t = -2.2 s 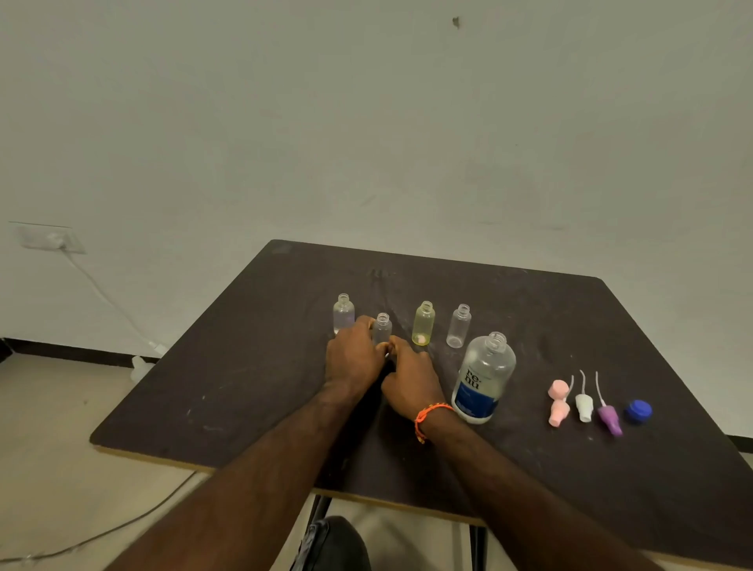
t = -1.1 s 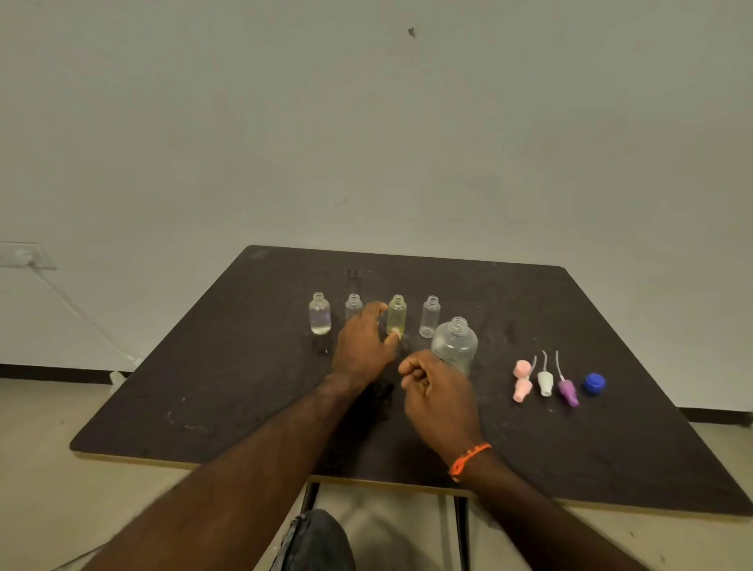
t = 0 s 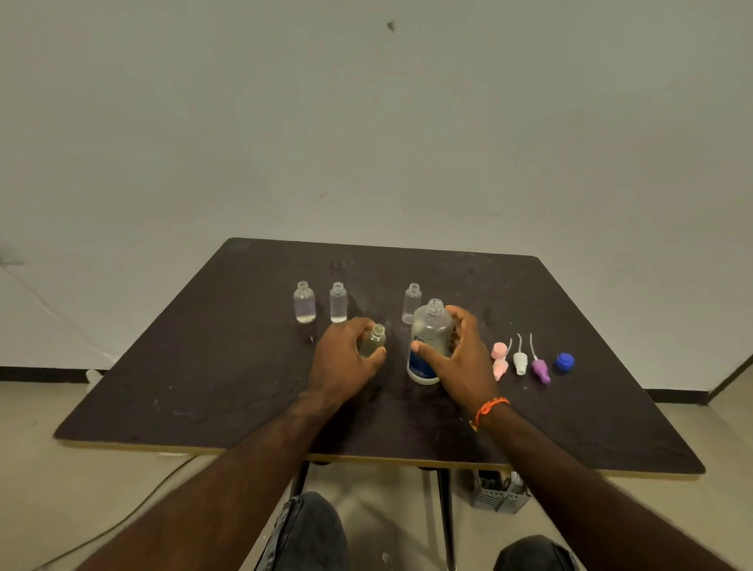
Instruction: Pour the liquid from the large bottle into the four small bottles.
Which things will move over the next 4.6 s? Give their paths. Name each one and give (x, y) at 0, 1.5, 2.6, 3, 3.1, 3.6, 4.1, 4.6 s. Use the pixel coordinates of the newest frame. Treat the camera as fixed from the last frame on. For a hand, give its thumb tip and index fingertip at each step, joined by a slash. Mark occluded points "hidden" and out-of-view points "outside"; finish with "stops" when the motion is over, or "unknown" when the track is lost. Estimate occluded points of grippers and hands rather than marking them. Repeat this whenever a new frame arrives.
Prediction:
large clear bottle with blue label: (429, 343) (425, 338) (425, 336) (426, 336) (425, 335) (423, 336) (415, 332) (427, 344)
right hand: (413, 348)/(442, 311) (418, 357)/(408, 310) (425, 355)/(406, 310) (425, 353)/(408, 309) (424, 353)/(407, 309) (421, 354)/(406, 309) (406, 356)/(414, 307) (415, 355)/(445, 309)

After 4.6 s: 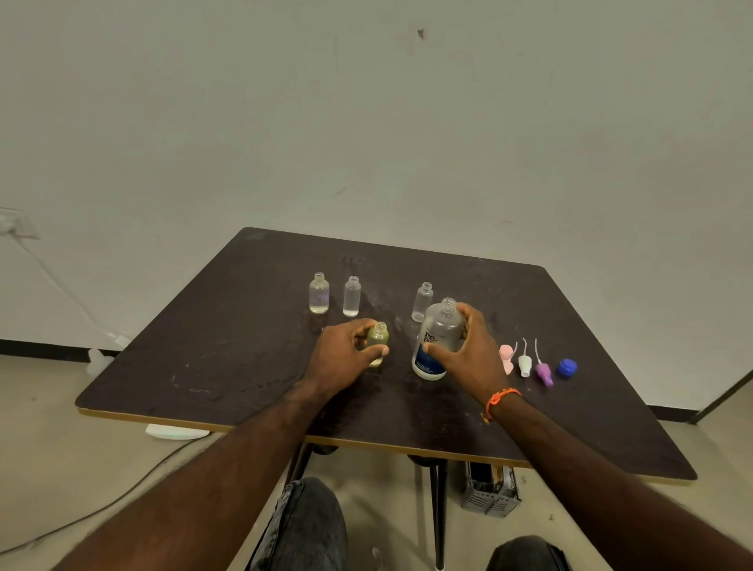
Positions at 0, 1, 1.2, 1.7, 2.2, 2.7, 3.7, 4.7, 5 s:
small yellowish bottle: (376, 343) (378, 311) (381, 304) stops
small clear bottle: (422, 301) (422, 301) (422, 301) (422, 301) (422, 301) (425, 301) (406, 340) (386, 340) (387, 341)
large clear bottle with blue label: (438, 340) (438, 339) (438, 339) (438, 339) (438, 339) (463, 333) (468, 333) (436, 331) (439, 332)
left hand: (385, 351)/(379, 327) (383, 316)/(383, 301) (385, 309)/(383, 299) (386, 308)/(375, 285) (404, 322)/(395, 291) (435, 321)/(428, 290) (418, 345)/(405, 329) (390, 350)/(381, 321) (392, 351)/(384, 323)
right hand: (426, 349)/(457, 307) (376, 362)/(371, 324) (375, 350)/(372, 322) (375, 346)/(382, 314) (440, 344)/(454, 321) (456, 335)/(475, 301) (454, 337)/(480, 300) (431, 348)/(428, 298) (435, 349)/(430, 299)

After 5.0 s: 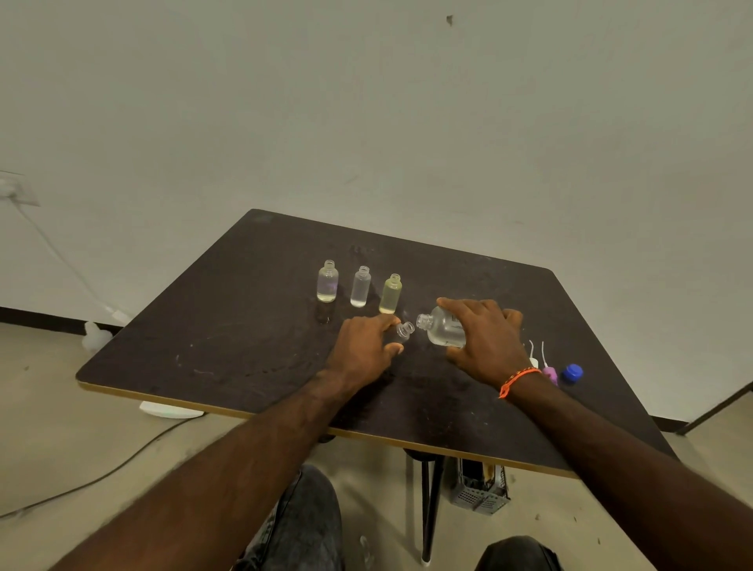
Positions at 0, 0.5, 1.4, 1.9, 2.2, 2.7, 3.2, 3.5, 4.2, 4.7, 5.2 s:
small clear bottle: (395, 334) (397, 336) (396, 335) (395, 334) (396, 334) (396, 334) (394, 334) (393, 333) (398, 333) (427, 307) (432, 299)
large clear bottle with blue label: (451, 328) (452, 327) (454, 323) (452, 320) (452, 321) (451, 320) (450, 323) (442, 321) (466, 342) stops
left hand: (402, 345)/(395, 316) (403, 346)/(397, 317) (402, 346)/(396, 318) (402, 346)/(395, 318) (401, 346)/(395, 320) (400, 345)/(394, 320) (399, 345)/(393, 317) (399, 345)/(392, 316) (407, 339)/(398, 318) (434, 313)/(429, 306) (436, 308)/(432, 304)
right hand: (445, 345)/(444, 295) (448, 344)/(442, 295) (453, 342)/(442, 294) (451, 339)/(440, 289) (450, 339)/(439, 289) (448, 340)/(437, 291) (444, 342)/(437, 292) (434, 341)/(438, 293) (455, 352)/(483, 310) stops

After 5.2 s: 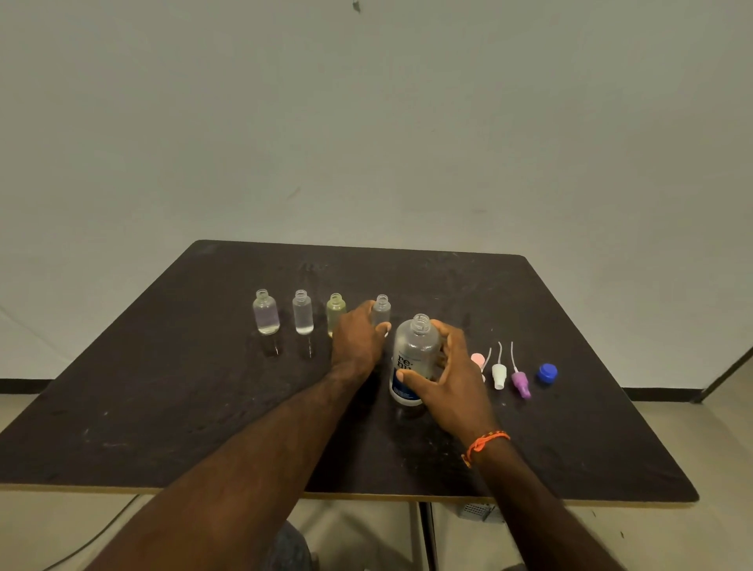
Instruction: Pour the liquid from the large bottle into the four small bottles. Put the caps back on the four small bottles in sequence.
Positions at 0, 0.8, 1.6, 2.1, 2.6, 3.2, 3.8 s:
small clear bottle: (381, 314) (360, 358) (363, 364) (363, 364) (363, 364) (363, 364) (357, 365)
large clear bottle with blue label: (414, 360) (416, 355) (439, 319) (473, 296) stops
left hand: (387, 324)/(382, 319) (371, 370)/(361, 351) (437, 314)/(428, 273) (453, 308)/(460, 263) (431, 311)/(424, 279) (376, 360)/(361, 321) (369, 366)/(359, 347)
right hand: (401, 377)/(427, 327) (402, 369)/(431, 320) (435, 316)/(457, 284) (471, 294)/(489, 270) (489, 332)/(487, 330) (473, 347)/(474, 345) (441, 345)/(444, 343)

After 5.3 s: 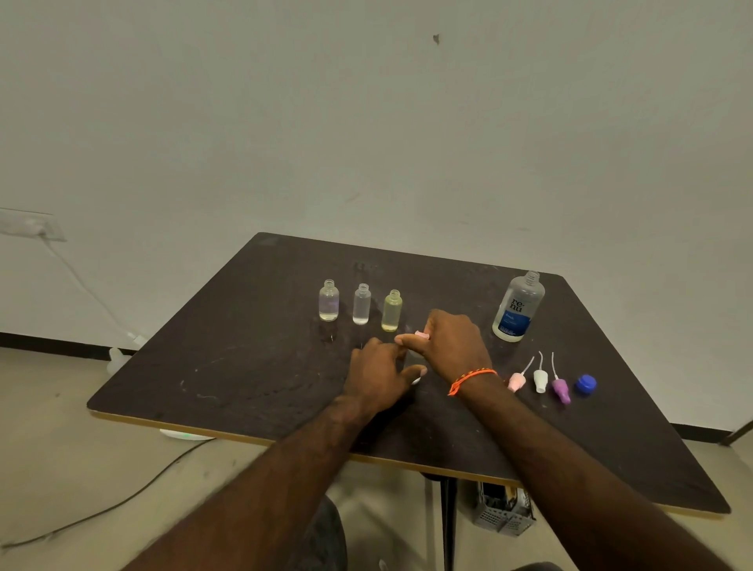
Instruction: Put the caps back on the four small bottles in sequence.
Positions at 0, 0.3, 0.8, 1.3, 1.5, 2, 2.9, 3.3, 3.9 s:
small clear bottle: (414, 364) (414, 362) (416, 363) (416, 363) (415, 364) (416, 363) (408, 356) (323, 336) (294, 322)
round pink cap: (422, 336) (420, 341) (421, 341) (420, 340) (420, 339) (419, 340) (413, 334) (324, 314) (294, 301)
left hand: (421, 363)/(407, 353) (423, 365)/(411, 359) (427, 365)/(414, 355) (425, 367)/(413, 356) (425, 367)/(414, 358) (426, 369)/(413, 355) (410, 361)/(403, 353) (324, 341)/(320, 332) (302, 334)/(281, 304)
right hand: (396, 338)/(428, 338) (419, 341)/(410, 320) (426, 342)/(420, 322) (416, 345)/(422, 322) (413, 348)/(414, 311) (424, 342)/(414, 324) (413, 345)/(416, 330) (339, 352)/(329, 318) (327, 349)/(315, 315)

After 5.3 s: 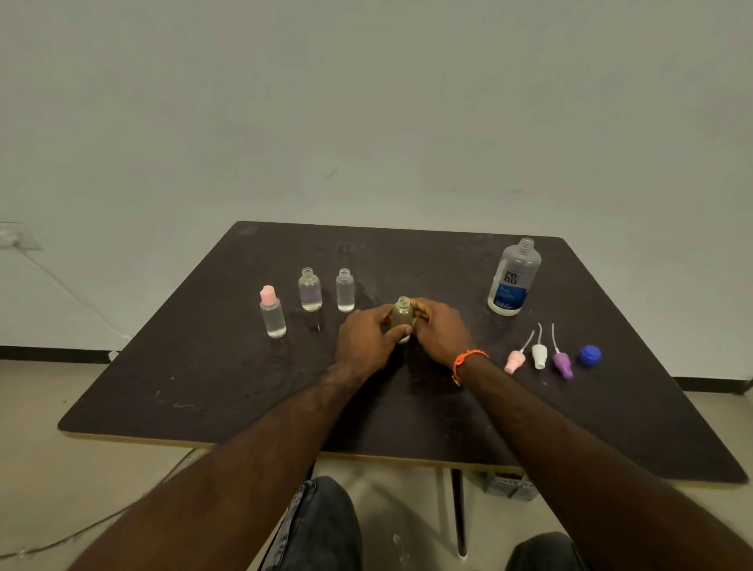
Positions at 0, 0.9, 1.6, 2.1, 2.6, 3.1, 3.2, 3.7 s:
small yellowish bottle: (401, 319) (423, 338) (420, 343) (422, 343) (421, 342) (420, 343) (420, 343) (411, 343)
pink spray cap with tube: (514, 361) (480, 324) (427, 312) (423, 319) (425, 319) (426, 317) (426, 317) (414, 318)
left hand: (415, 328)/(405, 315) (432, 349)/(419, 334) (429, 349)/(415, 339) (431, 350)/(414, 346) (429, 351)/(412, 346) (429, 352)/(412, 347) (429, 353)/(415, 345) (418, 352)/(404, 344)
right hand: (421, 325)/(401, 306) (476, 322)/(477, 313) (424, 316)/(426, 305) (420, 320)/(425, 288) (414, 322)/(431, 295) (412, 321)/(432, 298) (415, 323)/(426, 296) (407, 330)/(416, 320)

